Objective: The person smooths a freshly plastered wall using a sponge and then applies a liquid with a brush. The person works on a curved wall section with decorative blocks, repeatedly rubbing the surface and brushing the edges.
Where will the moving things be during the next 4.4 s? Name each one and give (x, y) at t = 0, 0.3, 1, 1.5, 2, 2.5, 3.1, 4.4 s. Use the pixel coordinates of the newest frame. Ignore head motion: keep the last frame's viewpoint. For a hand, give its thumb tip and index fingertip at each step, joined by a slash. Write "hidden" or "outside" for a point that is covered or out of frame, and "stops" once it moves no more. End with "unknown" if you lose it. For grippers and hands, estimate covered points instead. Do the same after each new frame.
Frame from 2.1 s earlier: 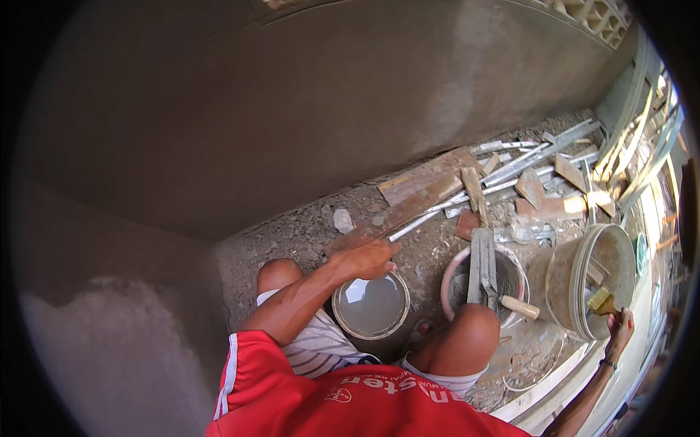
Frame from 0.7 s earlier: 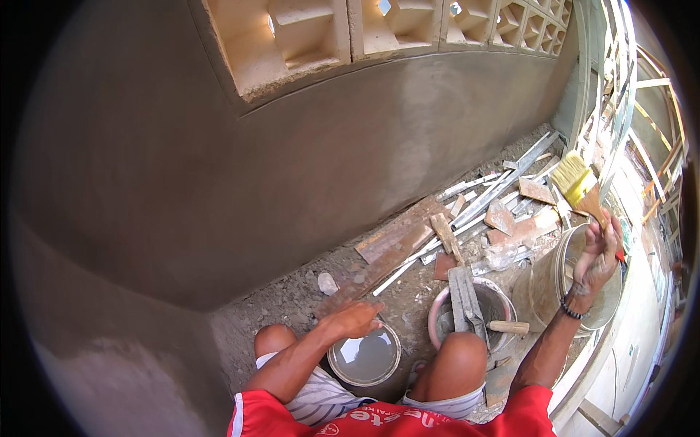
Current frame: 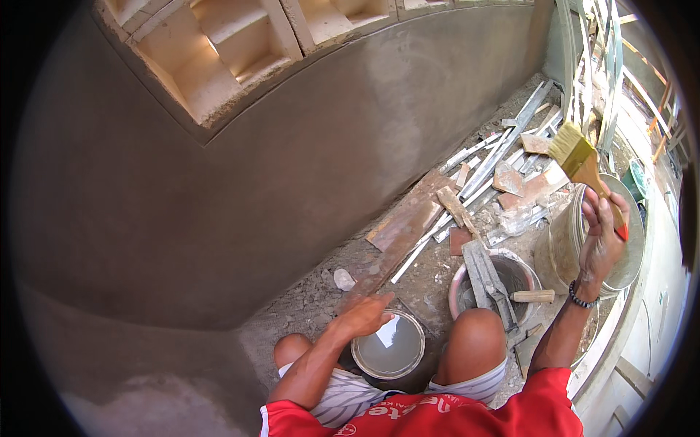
wooden paintbrush with red tip: (585, 170) (543, 141) (458, 130) (300, 128) (353, 62) (334, 78) (373, 48) (457, 38)
left hand: (391, 317)/(389, 295) (386, 313)/(383, 292) (391, 334)/(388, 305) (383, 327)/(380, 299) unknown
right hand: (607, 200)/(608, 190) (571, 170)/(572, 156) (493, 163)/(492, 144) (337, 150)/(331, 135) (393, 69)/(388, 61) (373, 83)/(367, 74) (407, 47)/(403, 43) (484, 52)/(486, 43)

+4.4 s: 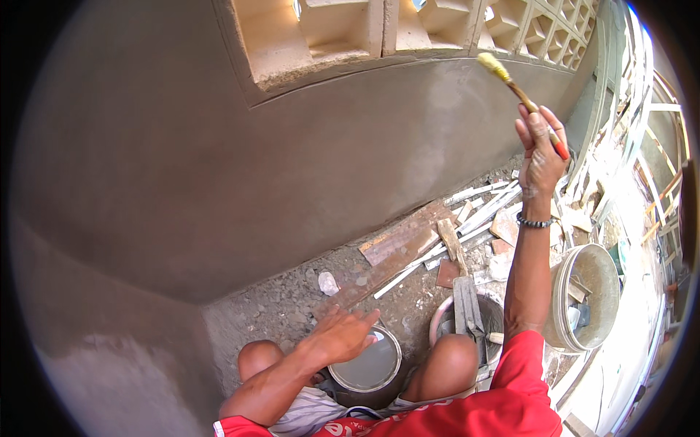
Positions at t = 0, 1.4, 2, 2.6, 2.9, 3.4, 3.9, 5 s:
wooden paintbrush with red tip: (518, 93) (496, 94) (430, 111) (313, 46) outside (273, 7) (272, 17) (317, 87)
left hand: (373, 340)/(373, 315) (376, 345)/(375, 319) (375, 338)/(374, 313) (372, 323)/(371, 302) (368, 320)/(366, 300) (371, 318)/(368, 300) (371, 316)/(369, 297) (359, 318)/(358, 293)
right hand: (538, 114)/(540, 106) (505, 112)/(507, 105) (472, 138)/(474, 121) (354, 40)/(357, 28) outside (304, 29)/(306, 13) (305, 38)/(307, 22) (332, 110)/(334, 103)

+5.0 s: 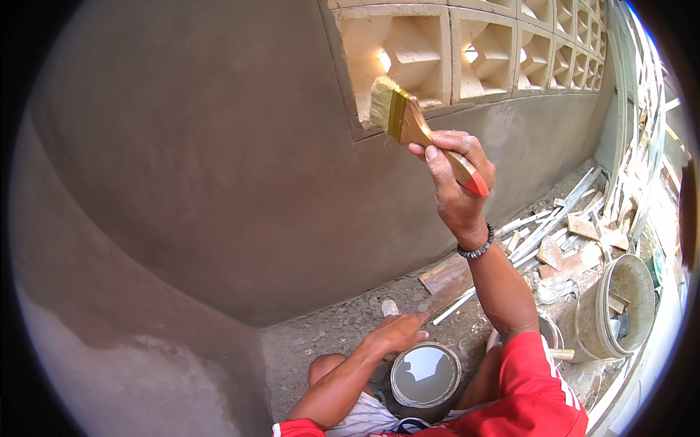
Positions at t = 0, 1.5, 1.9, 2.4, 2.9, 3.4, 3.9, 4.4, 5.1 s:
wooden paintbrush with red tip: (418, 130) (381, 27) outside outside outside outside (465, 127) (519, 162) (520, 163)
left hand: (426, 335)/(424, 314) (430, 329)/(428, 310) (433, 325)/(432, 308) (432, 323)/(431, 306) (430, 323)/(429, 305) (433, 325)/(431, 308) (427, 326)/(427, 309) (319, 96)/(303, 47) (328, 50)/(314, 8)
right hand: (429, 148)/(431, 143) (401, 37)/(401, 30) outside outside outside outside (504, 139)/(500, 132) (576, 185)/(575, 169) (572, 182)/(572, 169)

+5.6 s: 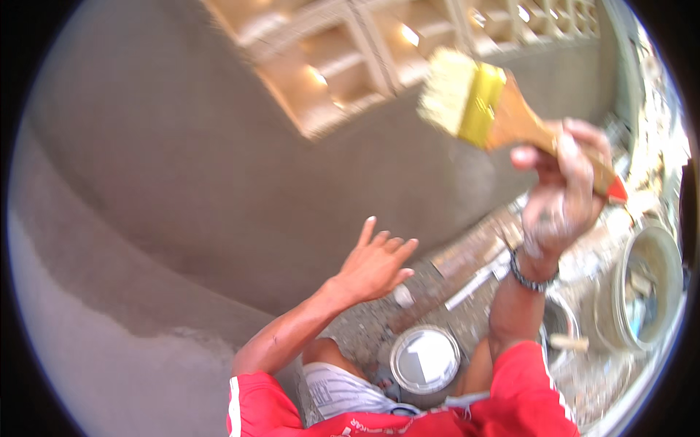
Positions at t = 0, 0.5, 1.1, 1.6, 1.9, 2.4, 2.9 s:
wooden paintbrush with red tip: (512, 118) (662, 231) (659, 298) (640, 297) hidden hidden hidden
left hand: (407, 273)/(411, 242) (421, 326)/(423, 306) (422, 320)/(424, 300) (427, 321)/(429, 302) (426, 321)/(429, 302) (429, 324)/(433, 305) (437, 323)/(440, 304)
right hand: (561, 144)/(554, 123) (665, 253)/(668, 246) unknown

